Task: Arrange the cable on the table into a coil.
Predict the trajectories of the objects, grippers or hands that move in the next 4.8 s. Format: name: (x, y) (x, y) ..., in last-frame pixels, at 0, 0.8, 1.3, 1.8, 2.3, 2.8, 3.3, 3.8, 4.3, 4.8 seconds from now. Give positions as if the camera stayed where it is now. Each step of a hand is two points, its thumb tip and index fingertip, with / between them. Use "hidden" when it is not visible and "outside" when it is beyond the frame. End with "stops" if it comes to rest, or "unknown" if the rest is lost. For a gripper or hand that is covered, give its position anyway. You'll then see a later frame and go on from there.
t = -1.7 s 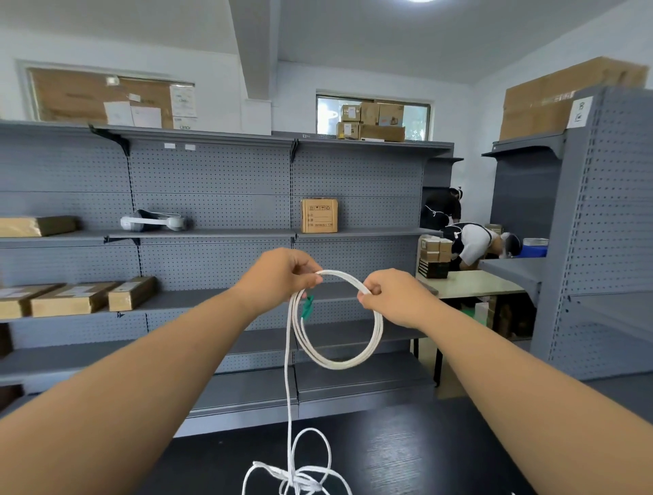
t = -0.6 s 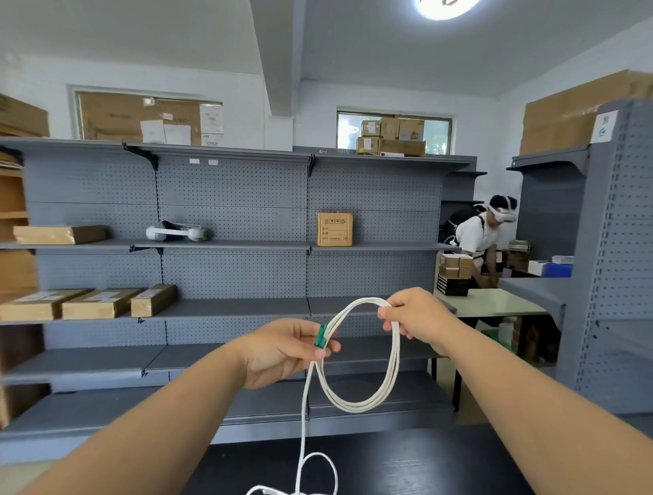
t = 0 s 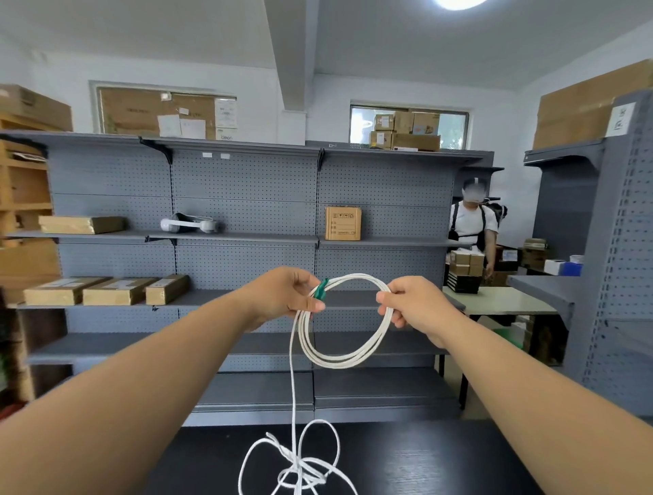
white cable with green connector: (337, 332) (274, 313) (261, 325) (254, 348) (262, 351) (282, 331) (248, 255) (325, 344) (332, 348) (306, 364)
left hand: (323, 308)/(327, 300) (270, 278)/(263, 275) (259, 294)/(246, 294) (263, 309)/(261, 304) (266, 317)/(263, 313) (266, 316)/(261, 316) (230, 186)/(230, 185) (295, 333)/(291, 335) (316, 310)/(320, 310) (315, 319)/(318, 319)
right hand: (379, 294)/(378, 303) (312, 274)/(308, 281) (297, 278)/(292, 290) (268, 307)/(276, 308) (276, 303)/(279, 310) (307, 283)/(307, 288) (295, 221)/(287, 227) (360, 296)/(354, 296) (375, 335)/(368, 327) (320, 335)/(324, 336)

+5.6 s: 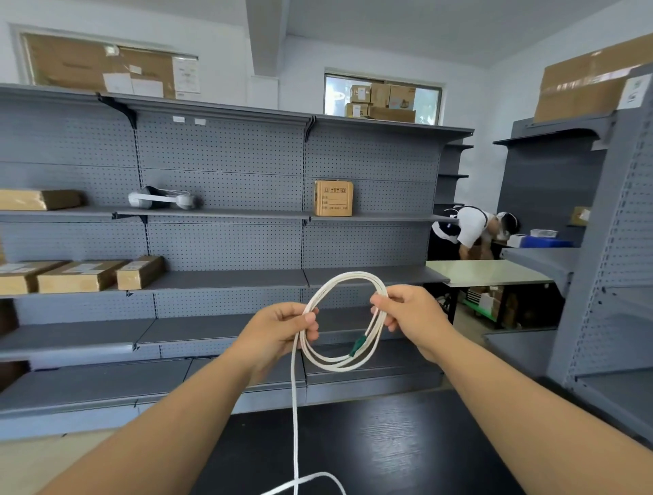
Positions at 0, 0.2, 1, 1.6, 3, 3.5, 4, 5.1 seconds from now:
white cable with green connector: (340, 327) (324, 332) (324, 351) (353, 337) (372, 337) (351, 353) (347, 360) (348, 362)
left hand: (313, 317)/(319, 315) (302, 310)/(307, 308) (324, 319)/(325, 322) (331, 305)/(337, 308) (344, 313)/(353, 314) (342, 309)/(336, 323) (348, 312)/(349, 310) (348, 309)/(351, 319)
right hand: (374, 295)/(369, 303) (360, 311)/(357, 319) (342, 309)/(340, 315) (382, 308)/(382, 317) (400, 296)/(395, 303) (377, 318)/(373, 314) (370, 318)/(372, 328) (373, 324)/(381, 331)

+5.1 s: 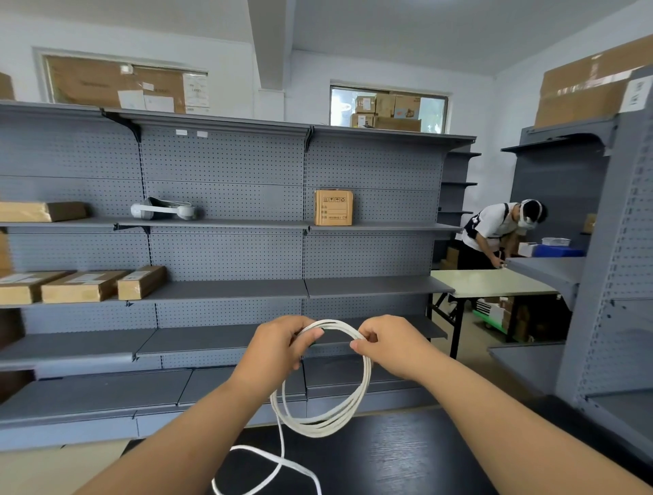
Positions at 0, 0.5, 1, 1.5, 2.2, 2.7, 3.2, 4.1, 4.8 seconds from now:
white cable with green connector: (318, 382) (320, 391) (324, 397) (332, 369) (331, 372) (339, 357) (341, 347) (327, 370) (343, 332)
left hand: (319, 325)/(321, 335) (331, 331)/(331, 343) (323, 321)/(316, 352) (315, 328)/(314, 338) (329, 336)/(319, 332) (323, 334)/(317, 333) (314, 326)/(319, 326) (328, 320)/(328, 312) (314, 314)/(313, 322)
right hand: (348, 340)/(356, 348) (330, 343)/(336, 338) (330, 333)/(336, 334) (356, 315)/(361, 326) (348, 325)/(355, 327) (362, 314)/(369, 322) (373, 303)/(373, 319) (344, 324)/(350, 324) (385, 291)/(382, 308)

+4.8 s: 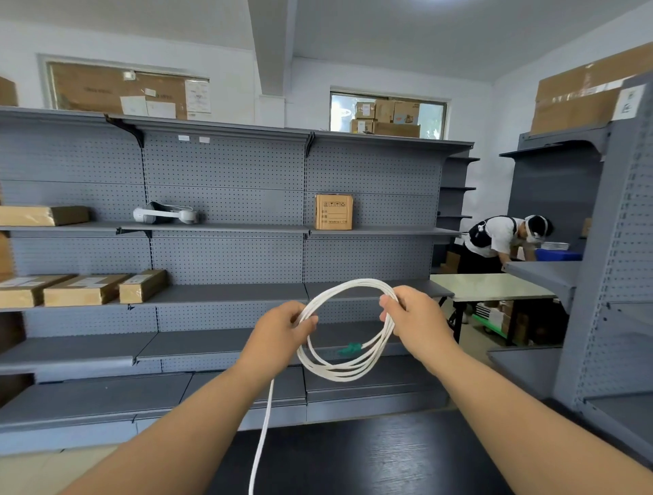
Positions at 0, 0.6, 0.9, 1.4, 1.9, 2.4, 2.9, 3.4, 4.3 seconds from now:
white cable with green connector: (344, 333) (333, 343) (331, 348) (325, 367) (337, 343) (334, 345) (327, 359) (325, 374) (335, 359)
left hand: (316, 315)/(314, 323) (306, 308)/(318, 301) (310, 305)/(321, 298) (316, 321)/(322, 322) (308, 332)/(309, 337) (304, 322)/(309, 323) (309, 307)/(312, 307) (324, 334)/(322, 331) (314, 315)/(303, 333)
right hand: (384, 293)/(381, 309) (372, 324)/(367, 333) (365, 329)/(366, 335) (355, 333)/(363, 345) (376, 312)/(375, 327) (374, 315)/(368, 330) (349, 340)/(354, 338) (348, 327)/(354, 338) (352, 339)/(361, 333)

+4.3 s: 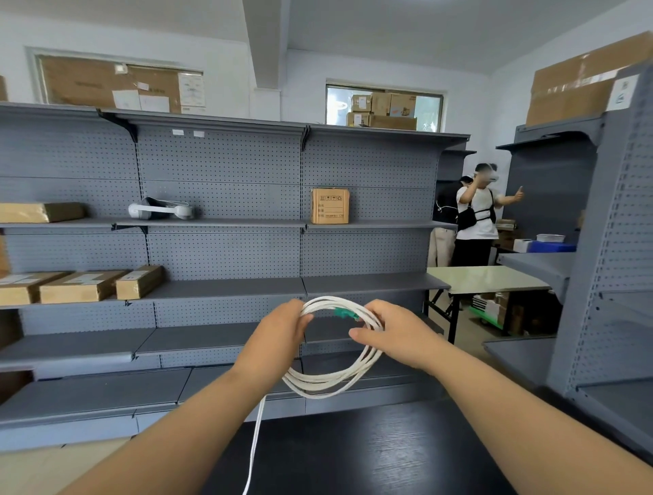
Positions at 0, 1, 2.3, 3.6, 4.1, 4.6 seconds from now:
white cable with green connector: (331, 349) (332, 341) (330, 344) (338, 360) (332, 384) (332, 384)
left hand: (310, 307)/(299, 324) (304, 320)/(306, 327) (304, 329)/(301, 340) (308, 327)/(306, 337) (323, 323)/(310, 330) (324, 339)/(317, 338)
right hand: (348, 330)/(356, 324) (367, 308)/(363, 323) (366, 312)/(363, 319) (360, 328)/(365, 341) (343, 349)/(355, 349) (347, 334)/(362, 348)

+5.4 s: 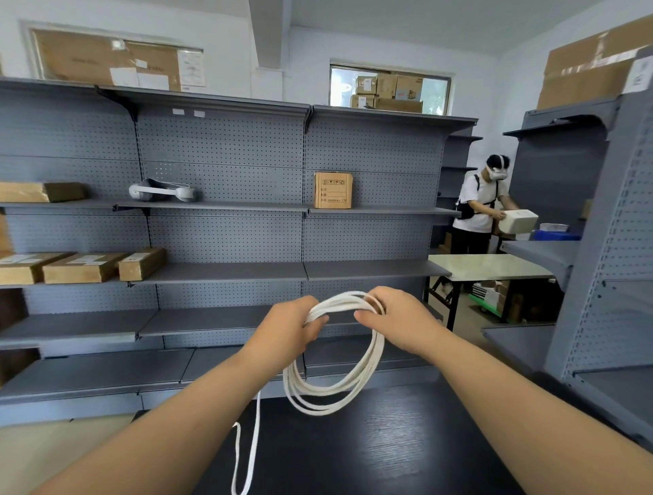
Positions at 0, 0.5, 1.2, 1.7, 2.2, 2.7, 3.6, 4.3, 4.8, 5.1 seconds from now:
white cable with green connector: (332, 354) (323, 378) (325, 372) (327, 378) (333, 358) (341, 335) (335, 358) (336, 349) (333, 335) (321, 342)
left hand: (324, 311)/(315, 320) (335, 329)/(326, 330) (337, 328)/(333, 327) (341, 341)/(346, 326) (326, 338)/(327, 325) (312, 305)/(305, 321) (338, 312)/(324, 311) (320, 313)/(316, 320) (311, 293)/(306, 309) (330, 289)/(320, 289)
right hand: (354, 311)/(364, 314) (336, 337)/(353, 338) (342, 322)/(355, 330) (340, 334)/(345, 331) (357, 309)/(363, 319) (368, 303)/(371, 318) (343, 329)/(348, 329) (358, 307)/(361, 321) (360, 305)/(356, 316) (351, 321)/(357, 316)

